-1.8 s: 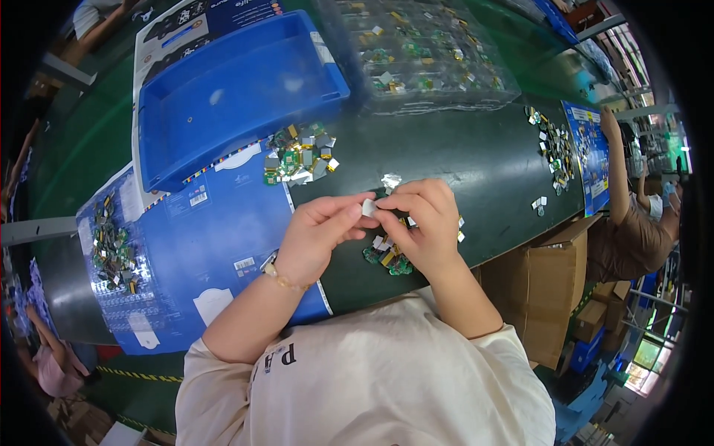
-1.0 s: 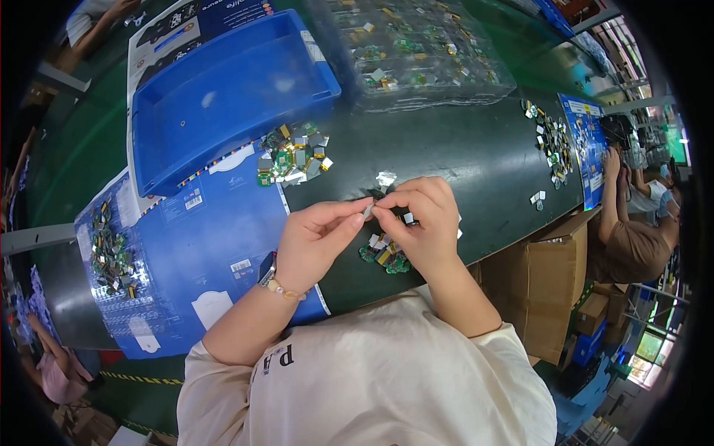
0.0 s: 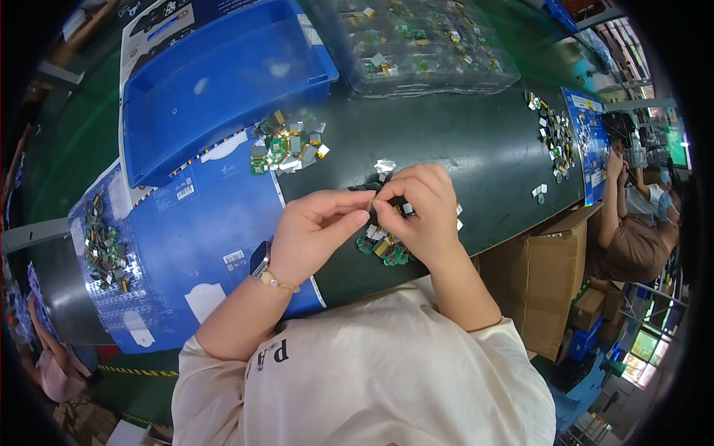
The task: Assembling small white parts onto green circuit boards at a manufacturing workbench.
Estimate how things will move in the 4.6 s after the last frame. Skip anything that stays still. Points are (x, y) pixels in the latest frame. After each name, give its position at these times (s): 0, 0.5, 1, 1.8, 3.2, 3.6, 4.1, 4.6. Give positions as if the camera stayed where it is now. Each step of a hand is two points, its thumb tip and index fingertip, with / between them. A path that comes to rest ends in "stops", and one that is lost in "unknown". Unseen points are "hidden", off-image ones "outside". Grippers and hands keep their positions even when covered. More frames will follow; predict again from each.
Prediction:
small white square part: (370, 205) (344, 179) (336, 189) (365, 220) (358, 207) (356, 207) hidden hidden
round green circuit board: hidden hidden (356, 196) (380, 213) (371, 199) stops
left hand: (362, 214)/(368, 193) (337, 184)/(344, 168) (318, 184)/(342, 177) (361, 215)/(375, 205) (345, 198)/(365, 194) (341, 198)/(361, 191) stops
right hand: (381, 202)/(389, 197) (314, 65)/(311, 59) (373, 194)/(358, 179) (378, 225)/(390, 220) (365, 206)/(387, 207) stops

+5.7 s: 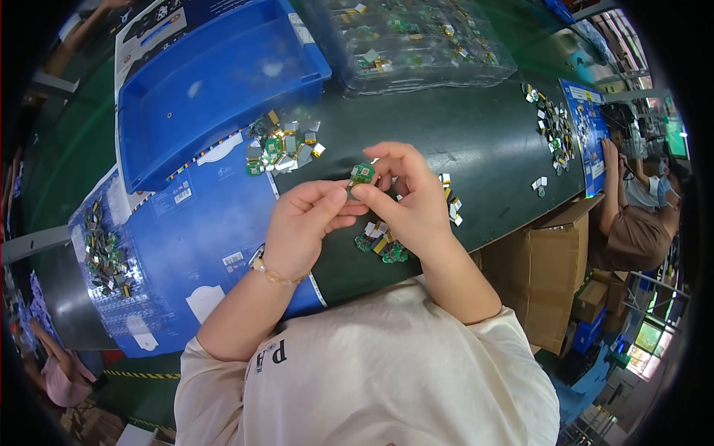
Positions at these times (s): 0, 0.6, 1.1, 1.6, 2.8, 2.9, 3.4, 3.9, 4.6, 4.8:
round green circuit board: (361, 176) (354, 175) (350, 172) (341, 167) (346, 174) (347, 175) (356, 181) (348, 177) (310, 155) (302, 164)
left hand: (336, 190)/(350, 184) (334, 193)/(346, 177) (333, 188)/(343, 171) (324, 186)/(343, 169) (332, 193)/(342, 175) (333, 194)/(341, 176) (344, 201)/(345, 181) (339, 194)/(343, 175) (302, 167)/(319, 153) (292, 168)/(312, 158)
right hand: (361, 190)/(368, 160) (367, 190)/(373, 182) (370, 189)/(377, 188) (359, 195)/(357, 177) (367, 188)/(370, 181) (367, 188)/(370, 180) (370, 182)/(375, 177) (368, 197)/(374, 189) (388, 165)/(394, 158) (386, 163)/(395, 147)

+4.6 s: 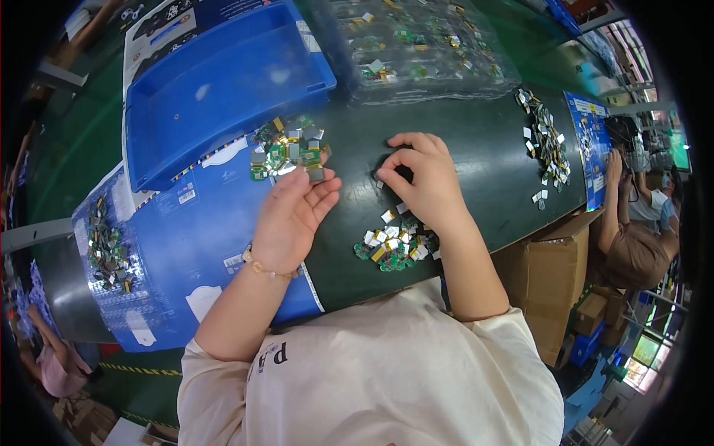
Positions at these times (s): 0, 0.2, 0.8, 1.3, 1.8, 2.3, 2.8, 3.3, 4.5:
round green circuit board: (312, 163) (304, 171) (300, 179) (296, 187) stops
small white square part: hidden hidden hidden (387, 198) (353, 198) (352, 203) (350, 198) (342, 184) (360, 212)
left hand: (304, 174)/(322, 160) (295, 174)/(315, 165) (222, 163)/(293, 131) (372, 236)/(386, 246) (344, 202)/(358, 186) (344, 199)/(357, 188) (340, 201)/(356, 190) (331, 188)/(340, 172) (351, 213)/(358, 200)
right hand: (389, 174)/(396, 167) (387, 172)/(396, 157) (424, 211)/(428, 198) (395, 206)/(408, 204) (364, 205)/(372, 204) (361, 208)/(357, 190) (361, 214)/(365, 206) (298, 73)/(297, 66) (383, 202)/(386, 197)

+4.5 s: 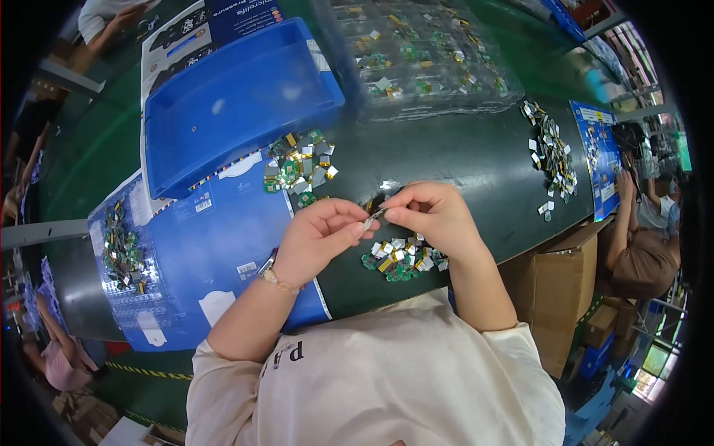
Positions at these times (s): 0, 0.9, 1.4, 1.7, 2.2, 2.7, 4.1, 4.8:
round green circuit board: (377, 214) (384, 228) (382, 217) (380, 218) (376, 221) (376, 214) (363, 207) (324, 171)
left hand: (359, 225)/(366, 213) (360, 232)/(372, 221) (353, 221)/(371, 218) (353, 220)/(371, 216) (349, 218)/(367, 214) (360, 231)/(365, 218) (352, 226)/(358, 206) (313, 187)/(327, 179)
right hand: (389, 215)/(392, 211) (379, 242)/(385, 236) (374, 229)/(377, 226) (374, 231)/(382, 226) (371, 230)/(390, 228) (373, 224)/(389, 212) (375, 213)/(383, 209) (406, 190)/(409, 187)

